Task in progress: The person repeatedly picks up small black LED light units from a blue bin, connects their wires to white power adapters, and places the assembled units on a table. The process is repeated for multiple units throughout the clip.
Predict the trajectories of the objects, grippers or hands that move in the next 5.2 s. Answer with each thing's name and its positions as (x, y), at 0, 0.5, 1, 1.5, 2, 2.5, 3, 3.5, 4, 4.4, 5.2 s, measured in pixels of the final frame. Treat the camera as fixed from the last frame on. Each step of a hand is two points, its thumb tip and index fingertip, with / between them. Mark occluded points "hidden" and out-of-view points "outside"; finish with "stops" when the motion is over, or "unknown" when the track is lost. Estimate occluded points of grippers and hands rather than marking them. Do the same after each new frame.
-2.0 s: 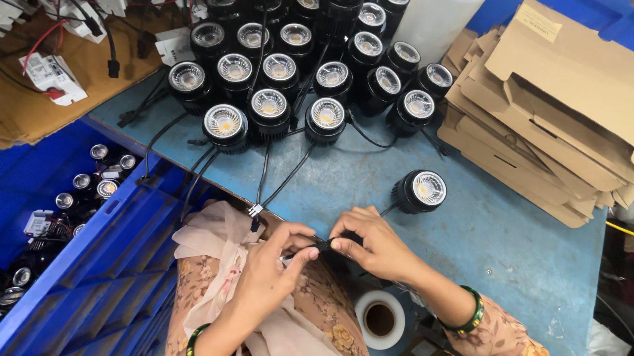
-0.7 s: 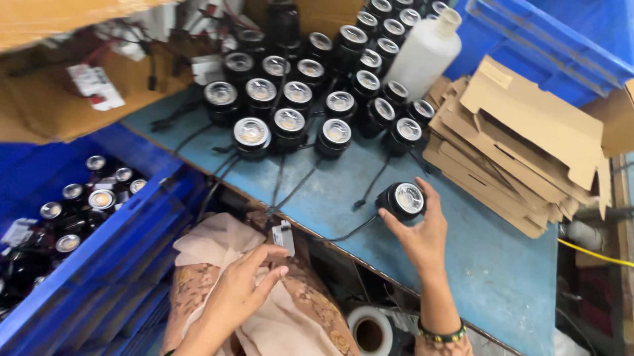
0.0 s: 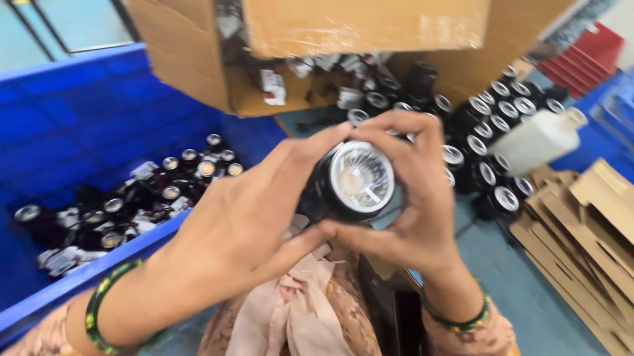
black LED spotlight with cable: (352, 181) (219, 139) (155, 119) (117, 108) (167, 181) (182, 195) (173, 185) hidden hidden hidden hidden
white power adapter with wires: hidden hidden hidden (133, 173) (144, 184) (147, 181) (147, 181) hidden hidden hidden hidden
white power adapter with wires: (273, 87) (273, 87) (273, 87) (273, 87) (273, 87) (273, 87) (273, 87) (273, 87) (273, 87) (265, 165) (321, 295)
right hand: (317, 221)/(358, 126) (264, 312)/(258, 296) (299, 216)/(298, 210) (257, 204)/(263, 199) (264, 212)/(268, 206) (274, 223)/(276, 216) (262, 210)/(266, 206) (242, 223)/(248, 193) (304, 311)/(299, 293) (311, 320)/(310, 312) (317, 306)/(320, 279)

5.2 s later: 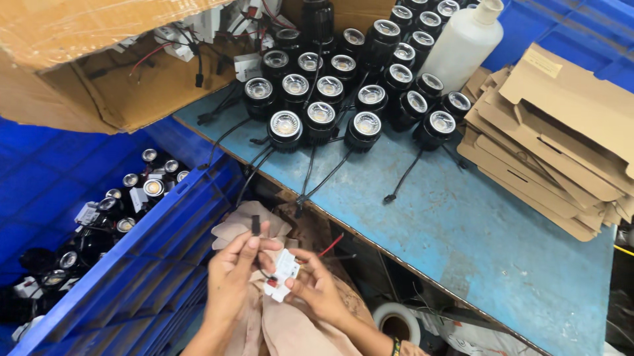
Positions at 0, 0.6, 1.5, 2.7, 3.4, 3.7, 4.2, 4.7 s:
black LED spotlight with cable: (437, 128) (437, 128) (423, 158) (423, 166) stops
white power adapter with wires: (282, 274) (262, 298) hidden hidden hidden hidden hidden hidden
left hand: (254, 241)/(268, 228) (267, 260)/(275, 254) (350, 236)/(351, 229) (350, 244)/(355, 238) (351, 244)/(356, 236) (354, 243)/(357, 234) stops
right hand: (287, 282)/(287, 255) (400, 214)/(396, 197) (379, 228)/(379, 230) (382, 239)/(382, 233) (381, 242)/(381, 242) (380, 241)/(380, 241) (378, 241)/(378, 223) (378, 237)/(380, 231)

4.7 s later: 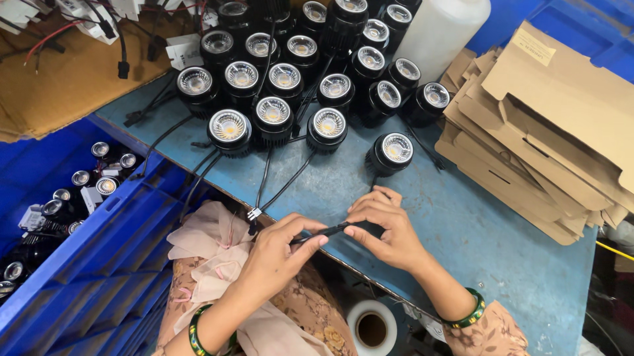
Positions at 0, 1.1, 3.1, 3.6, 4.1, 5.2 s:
black LED spotlight with cable: (390, 154) (389, 152) hidden outside (39, 152) (101, 156)
white power adapter with wires: hidden hidden hidden outside (87, 161) hidden
right hand: (346, 233)/(349, 226) (339, 236)/(344, 229) (107, 191)/(104, 176) (137, 197)/(148, 187) (141, 206)/(145, 196) (144, 211)/(149, 200)

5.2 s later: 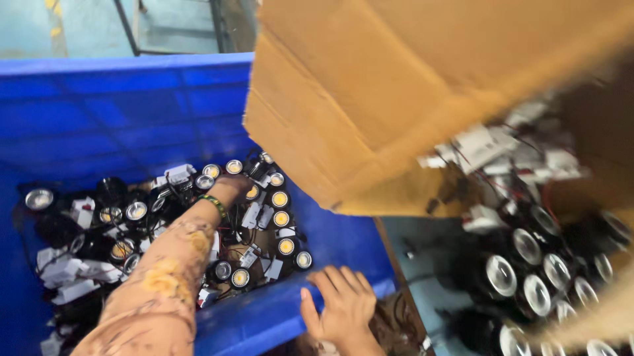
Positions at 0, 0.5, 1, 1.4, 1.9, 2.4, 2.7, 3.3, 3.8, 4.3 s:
white power adapter with wires: hidden hidden hidden hidden (367, 351) outside hidden hidden hidden hidden
left hand: (252, 185)/(248, 186) (270, 239)/(279, 211) (393, 212)/(397, 195) (456, 149)/(468, 125) (357, 323)/(347, 286) outside outside outside outside outside
right hand: (303, 292)/(311, 283) (281, 297)/(307, 256) outside/(306, 346) outside outside outside (497, 339)/(546, 330) outside outside outside

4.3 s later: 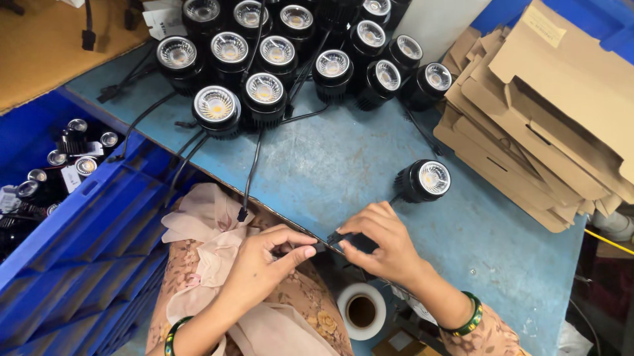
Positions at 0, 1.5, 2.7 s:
left hand: (311, 251)/(314, 244) (317, 244)/(316, 242) (380, 224)/(389, 172)
right hand: (342, 244)/(345, 231) (337, 245)/(340, 234) (332, 255)/(332, 233)

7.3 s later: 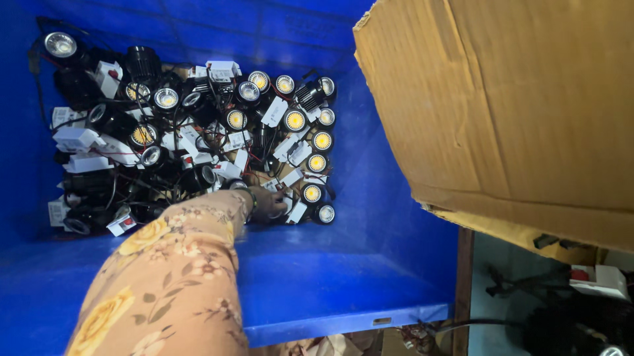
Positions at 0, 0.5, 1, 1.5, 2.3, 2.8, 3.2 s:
white power adapter with wires: hidden hidden hidden hidden hidden (526, 259) (514, 234)
left hand: (270, 224)/(287, 210) (273, 221)/(287, 210) (288, 193)/(311, 181) (377, 287)/(398, 258) (576, 173)/(589, 160) (573, 233)/(586, 216) (489, 230)/(527, 205)

